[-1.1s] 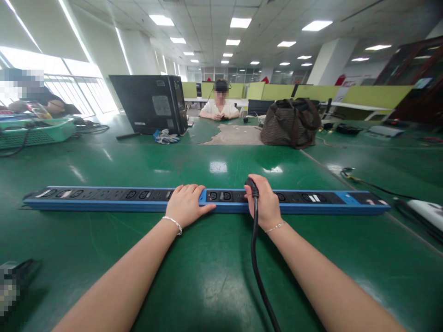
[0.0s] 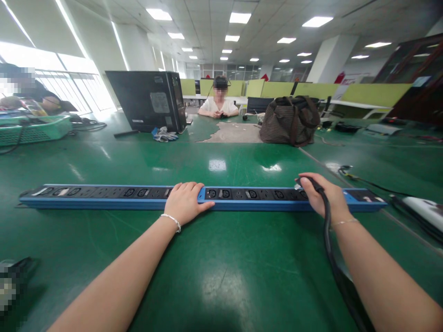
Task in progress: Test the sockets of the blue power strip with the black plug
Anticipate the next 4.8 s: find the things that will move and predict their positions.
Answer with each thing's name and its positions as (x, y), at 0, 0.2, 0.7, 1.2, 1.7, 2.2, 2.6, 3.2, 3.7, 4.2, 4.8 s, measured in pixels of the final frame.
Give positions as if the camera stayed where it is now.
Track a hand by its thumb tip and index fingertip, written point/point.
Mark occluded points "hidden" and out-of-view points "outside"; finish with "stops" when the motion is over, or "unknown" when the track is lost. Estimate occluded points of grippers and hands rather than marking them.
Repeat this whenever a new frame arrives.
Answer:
black power plug with cable: (308, 183) (302, 189) (300, 189) (297, 192) (297, 194) (298, 194) (299, 194) (301, 195) (322, 187) (345, 188) (343, 191)
right hand: (302, 180)/(298, 177) (299, 189)/(295, 184) (296, 191)/(293, 183) (291, 194)/(288, 185) (291, 195)/(287, 188) (290, 195)/(287, 188) (290, 193)/(289, 187) (294, 191)/(302, 201) (323, 182)/(327, 198) (346, 184)/(352, 198) (338, 189)/(343, 199)

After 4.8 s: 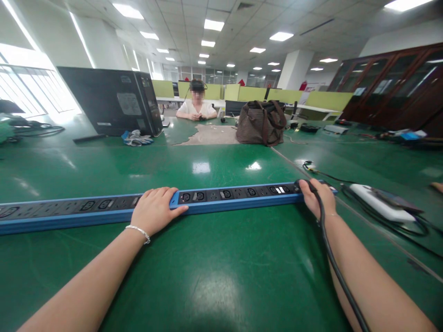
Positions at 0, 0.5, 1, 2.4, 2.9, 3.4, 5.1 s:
black power plug with cable: (304, 184) (300, 187) (302, 187) (303, 188) (330, 179) (323, 183) (313, 187)
right hand: (299, 182)/(305, 191) (296, 185)/(304, 193) (296, 186)/(303, 194) (296, 185)/(300, 186) (333, 177)/(328, 179) (323, 179)/(323, 181) (309, 189)/(307, 183)

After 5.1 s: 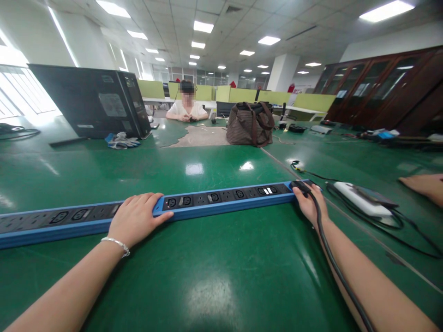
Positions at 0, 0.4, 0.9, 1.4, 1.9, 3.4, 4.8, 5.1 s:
black power plug with cable: (300, 186) (298, 186) (297, 186) (295, 185) (297, 185) hidden (288, 186) (287, 186)

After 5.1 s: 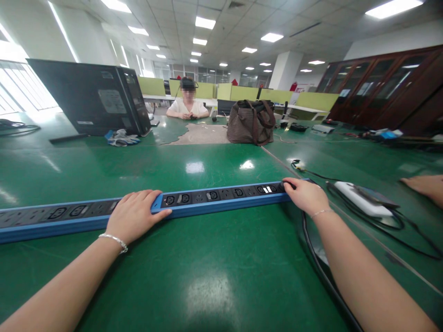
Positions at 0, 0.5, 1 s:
right hand: (286, 184)/(284, 182) (288, 185)/(293, 185) (288, 184)/(295, 187)

